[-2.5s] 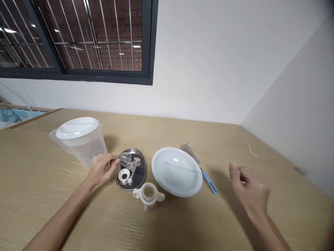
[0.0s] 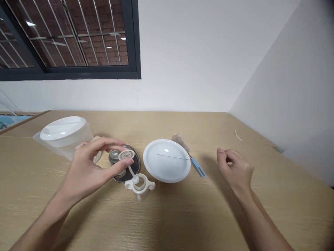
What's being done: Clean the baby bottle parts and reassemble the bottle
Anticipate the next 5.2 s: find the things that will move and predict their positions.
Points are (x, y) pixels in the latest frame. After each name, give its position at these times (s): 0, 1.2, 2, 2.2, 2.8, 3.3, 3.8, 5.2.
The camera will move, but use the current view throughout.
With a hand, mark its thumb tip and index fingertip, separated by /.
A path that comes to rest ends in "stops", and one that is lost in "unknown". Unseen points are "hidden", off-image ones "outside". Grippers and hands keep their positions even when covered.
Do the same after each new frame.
weighted straw with round disc: (129, 165) (140, 181) stops
white screw collar ring: (118, 170) (118, 170) (118, 170) (118, 170) (118, 169) (124, 156) (116, 157) (106, 150)
clear silicone nipple: (123, 160) (123, 160) (123, 160) (123, 160) hidden hidden hidden (117, 140)
left hand: (130, 158)/(123, 147) (139, 185)/(143, 172) (141, 188)/(143, 175) (140, 190)/(142, 175) (140, 192)/(137, 172) (141, 189)/(142, 170) (123, 172)/(112, 147) (110, 154)/(103, 142)
right hand: (220, 150)/(223, 164) (215, 151)/(218, 164) (219, 149)/(217, 160) (183, 141)/(184, 147) (120, 174)/(117, 166) (123, 163)/(117, 150) (114, 161)/(117, 151) (116, 144)/(115, 137)

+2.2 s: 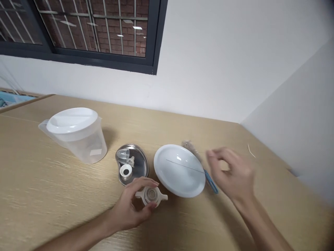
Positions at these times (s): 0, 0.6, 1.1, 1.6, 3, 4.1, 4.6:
white screw collar ring: (126, 172) (125, 171) (135, 160) (130, 162) (116, 150) (122, 154) (119, 156)
clear silicone nipple: (131, 162) hidden hidden hidden (130, 143) (119, 154) (117, 157)
left hand: (153, 203)/(157, 187) (154, 205)/(153, 184) (155, 203)/(157, 180) (136, 180)/(126, 150) (122, 156)/(115, 142) (126, 161)/(117, 146) (124, 162)/(115, 149)
right hand: (208, 155)/(209, 163) (128, 177)/(125, 168) (135, 168)/(128, 152) (130, 169)/(131, 155) (129, 147)/(128, 137) (123, 156)/(123, 147) (122, 157)/(124, 153)

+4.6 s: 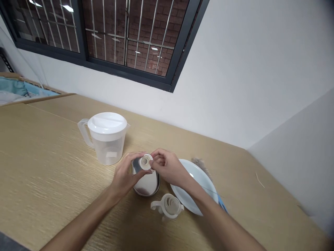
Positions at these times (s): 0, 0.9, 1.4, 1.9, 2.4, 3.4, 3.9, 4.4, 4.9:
white screw collar ring: (146, 162) (147, 164) (148, 165) (149, 167) (150, 168) (148, 170) stops
clear silicone nipple: (147, 162) (148, 164) (148, 165) (149, 167) (150, 168) (148, 170) stops
left hand: (150, 168)/(145, 155) (149, 168)/(147, 158) (153, 171)/(146, 157) (153, 173)/(148, 160) (148, 172)/(147, 161) (150, 176)/(145, 163) (150, 175)/(143, 161) (148, 174)/(145, 163) (151, 180)/(141, 160)
right hand: (148, 163)/(150, 160) (150, 168)/(151, 159) (150, 164)/(152, 160) (151, 164)/(154, 163) (148, 170)/(153, 165) (150, 165)/(152, 165) (150, 166)/(153, 164) (149, 174)/(151, 164) (159, 171)/(156, 157)

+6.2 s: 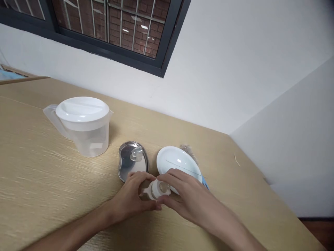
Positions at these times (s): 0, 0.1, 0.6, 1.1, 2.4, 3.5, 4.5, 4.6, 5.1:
clear baby bottle with white handles: (153, 193) (153, 194) (155, 196) (149, 195) (153, 196) (155, 203) (153, 215) (154, 211) (158, 204)
white screw collar ring: (160, 188) (160, 189) (157, 192) (154, 188) (157, 192) (156, 177) (157, 187) (159, 190) (160, 198)
clear silicone nipple: (163, 187) (163, 187) (159, 189) hidden hidden (156, 167) (160, 179) (162, 182) (162, 196)
left hand: (162, 208)/(156, 182) (162, 208)/(157, 183) (159, 209)/(154, 188) (158, 203)/(155, 187) (158, 203)/(151, 188) (153, 190)/(151, 167) (157, 204)/(152, 174) (158, 209)/(155, 177) (159, 223)/(160, 188)
right hand: (161, 199)/(156, 187) (159, 199)/(156, 188) (167, 195)/(149, 195) (149, 192)/(162, 200) (161, 201)/(158, 188) (171, 171)/(166, 176) (159, 192)/(155, 185) (160, 195)/(157, 187) (164, 210)/(159, 187)

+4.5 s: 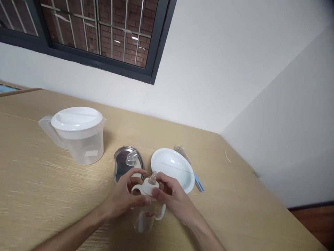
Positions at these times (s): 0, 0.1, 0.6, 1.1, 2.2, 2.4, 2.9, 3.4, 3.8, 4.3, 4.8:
clear baby bottle with white handles: (146, 213) (148, 209) (152, 203) (151, 204) (150, 206) (150, 205) (150, 202) (150, 199) stops
white screw collar ring: (150, 187) (152, 189) (154, 198) (153, 200) (154, 202) (154, 202) (153, 199) (152, 196) stops
clear silicone nipple: (153, 178) (154, 181) (156, 195) (156, 197) (157, 199) (157, 200) (156, 197) (155, 193) (155, 195) (155, 194) (153, 192)
clear plastic bottle cap: (131, 159) (131, 159) (131, 159) (131, 159) (130, 159) (131, 160) (149, 154) (160, 188) (157, 193) (156, 192) (153, 191)
left hand: (151, 202)/(146, 175) (152, 207)/(149, 178) (154, 222)/(155, 188) (153, 220)/(154, 192) (154, 228)/(152, 189) (154, 227)/(151, 189) (154, 222)/(151, 186) (154, 214)/(150, 184) (154, 213)/(152, 185) (155, 213)/(151, 183) (153, 210)/(151, 183)
right hand: (151, 190)/(148, 185) (152, 193)/(150, 187) (157, 207)/(152, 186) (156, 207)/(156, 189) (134, 163)/(130, 156) (134, 159)/(131, 155) (152, 150)/(151, 144) (163, 198)/(161, 180) (159, 203)/(154, 186) (159, 202)/(153, 186) (171, 198)/(170, 170)

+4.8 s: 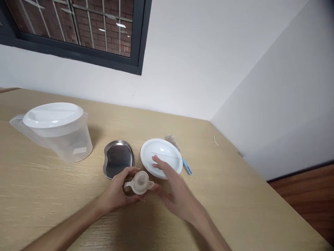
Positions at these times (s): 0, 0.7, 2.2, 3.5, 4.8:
white screw collar ring: (140, 184) (138, 174) (135, 163) (143, 185) (146, 186)
clear silicone nipple: (141, 180) (138, 166) (135, 154) (144, 181) (146, 183)
clear plastic bottle cap: (141, 179) (138, 166) (135, 155) (144, 181) (146, 183)
left hand: (142, 196)/(140, 172) (139, 191)/(135, 162) (135, 189)/(134, 160) (140, 198)/(142, 172) (144, 208)/(144, 172)
right hand: (156, 182)/(155, 157) (197, 143)/(196, 143) (197, 148)/(196, 152) (200, 146)/(199, 160) (196, 156)/(195, 156)

